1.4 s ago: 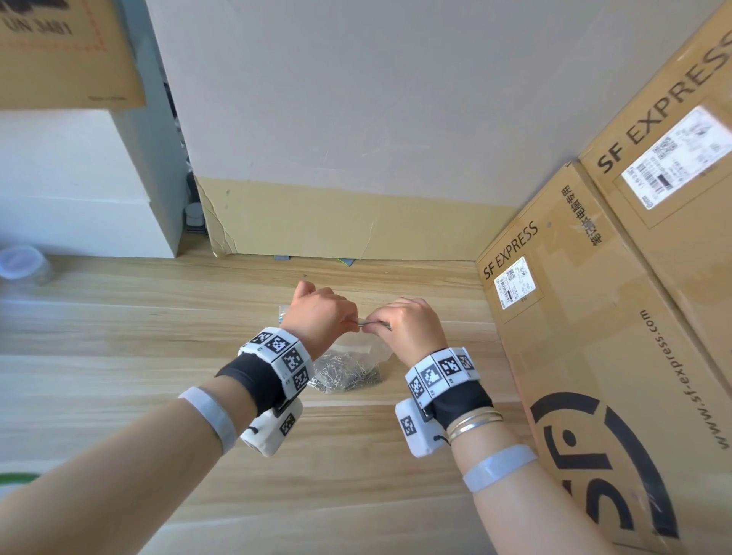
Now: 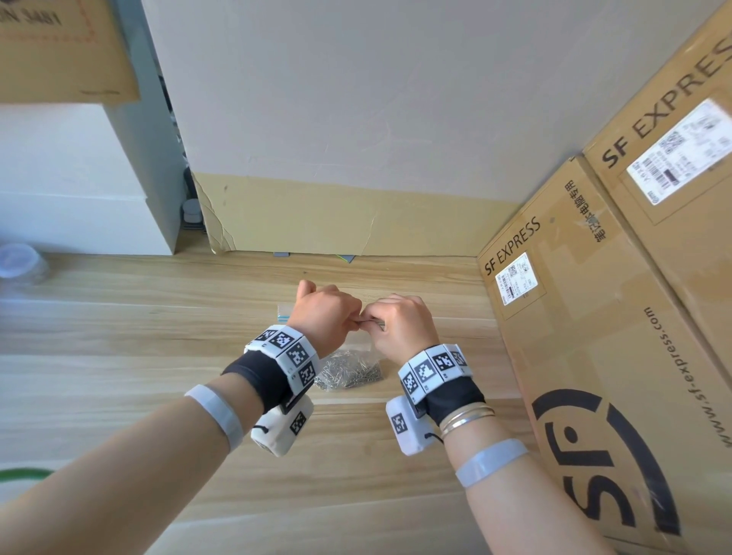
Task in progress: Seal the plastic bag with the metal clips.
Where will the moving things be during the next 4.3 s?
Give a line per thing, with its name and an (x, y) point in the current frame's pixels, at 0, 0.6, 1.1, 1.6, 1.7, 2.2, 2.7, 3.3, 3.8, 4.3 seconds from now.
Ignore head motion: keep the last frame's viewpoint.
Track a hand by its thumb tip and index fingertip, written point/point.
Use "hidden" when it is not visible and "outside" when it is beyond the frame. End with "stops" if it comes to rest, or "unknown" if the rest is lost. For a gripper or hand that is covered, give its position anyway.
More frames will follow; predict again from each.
clear zip bag of metal clips: (349, 359) (339, 356) (338, 357) (338, 350) (338, 349) (330, 355) (329, 355) (328, 357) (331, 357) (345, 356)
left hand: (359, 315)/(350, 316) (344, 311)/(334, 312) (344, 311)/(335, 313) (327, 305)/(321, 301) (324, 299)/(318, 302) (316, 315)/(310, 306) (318, 312)/(313, 308) (321, 306)/(319, 307) (317, 305)/(328, 302) (310, 316)/(319, 313)
right hand: (361, 324)/(363, 329) (344, 320)/(346, 316) (343, 321)/(349, 326) (368, 313)/(366, 312) (367, 314)/(361, 305) (315, 319)/(320, 315) (315, 322)/(323, 322) (313, 323)/(326, 329) (336, 319)/(340, 330) (359, 320)/(358, 324)

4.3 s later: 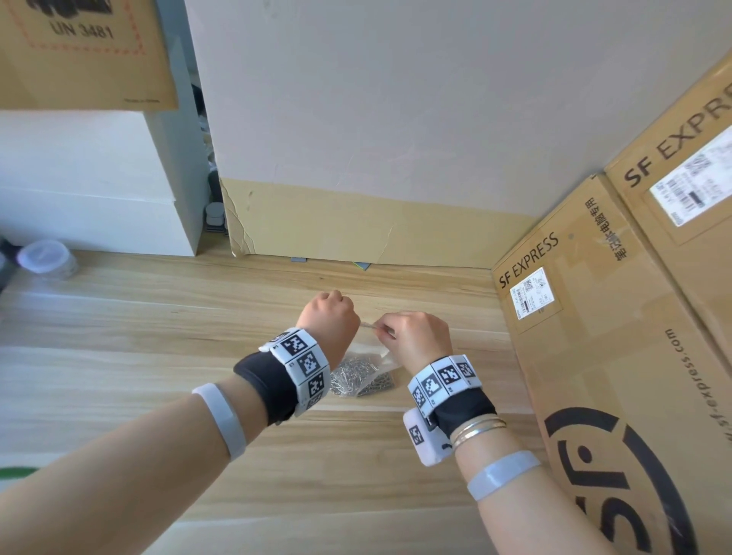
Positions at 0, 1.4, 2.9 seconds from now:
left hand: (330, 323)/(338, 320) (330, 299)/(325, 303) (338, 342)/(323, 326)
right hand: (377, 329)/(376, 332) (430, 324)/(433, 331) (379, 350)/(389, 333)

